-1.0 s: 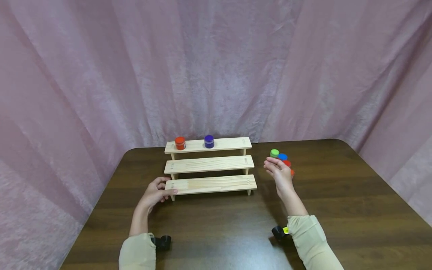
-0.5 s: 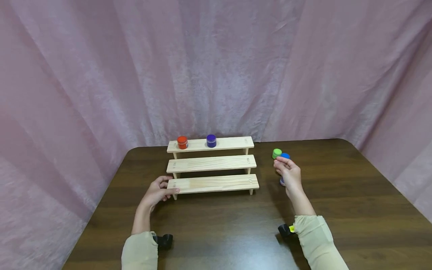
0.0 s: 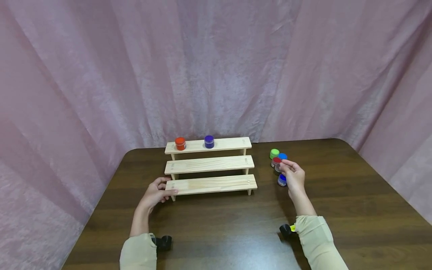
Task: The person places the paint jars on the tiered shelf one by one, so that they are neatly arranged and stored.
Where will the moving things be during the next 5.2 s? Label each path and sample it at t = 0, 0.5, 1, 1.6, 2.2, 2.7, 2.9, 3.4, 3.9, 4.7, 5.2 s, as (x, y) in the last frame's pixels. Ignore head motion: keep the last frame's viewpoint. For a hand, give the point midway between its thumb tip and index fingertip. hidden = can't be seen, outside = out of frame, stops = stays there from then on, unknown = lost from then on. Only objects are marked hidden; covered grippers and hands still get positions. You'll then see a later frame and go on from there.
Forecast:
right hand: (278, 162) (286, 163) (288, 169) (283, 171) (281, 171) (279, 170) (278, 171) (276, 175) stops

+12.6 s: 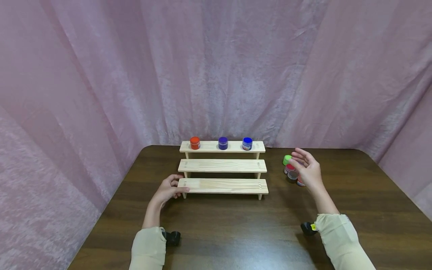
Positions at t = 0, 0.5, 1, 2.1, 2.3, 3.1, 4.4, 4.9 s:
paint jar with orange lid: (301, 182) (301, 182) (301, 182) (303, 180) (302, 180) (303, 180) (297, 169) (283, 165)
right hand: (288, 153) (296, 160) (300, 165) (300, 174) (299, 175) (299, 176) (293, 164) (280, 162)

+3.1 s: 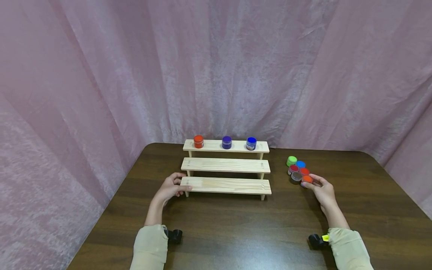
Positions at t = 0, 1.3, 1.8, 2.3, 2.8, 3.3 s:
paint jar with orange lid: (307, 181) (302, 170) (288, 166) (274, 160) (261, 152) (241, 155)
right hand: (303, 178) (297, 165) (283, 162) (272, 156) (258, 150) (239, 152)

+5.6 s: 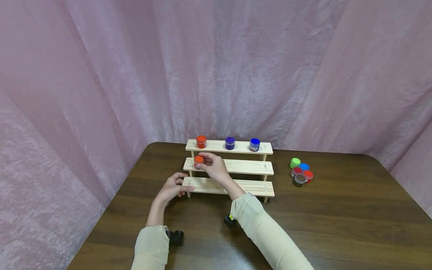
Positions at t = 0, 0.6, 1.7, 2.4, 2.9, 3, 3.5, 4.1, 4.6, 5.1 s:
right hand: (196, 159) (199, 158) (239, 155) (268, 158) (287, 162) (292, 162) (302, 168) (300, 170) (297, 173) (297, 176)

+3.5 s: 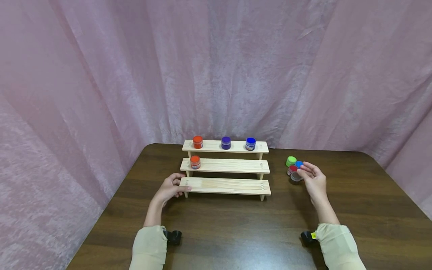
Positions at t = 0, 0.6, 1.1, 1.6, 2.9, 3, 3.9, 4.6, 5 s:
paint jar with brown lid: (296, 178) (296, 178) (296, 178) (296, 178) (289, 170) (287, 170) (261, 160) (241, 159) (235, 159)
right hand: (297, 165) (295, 168) (293, 171) (293, 174) (286, 166) (285, 165) (260, 155) (239, 155) (234, 154)

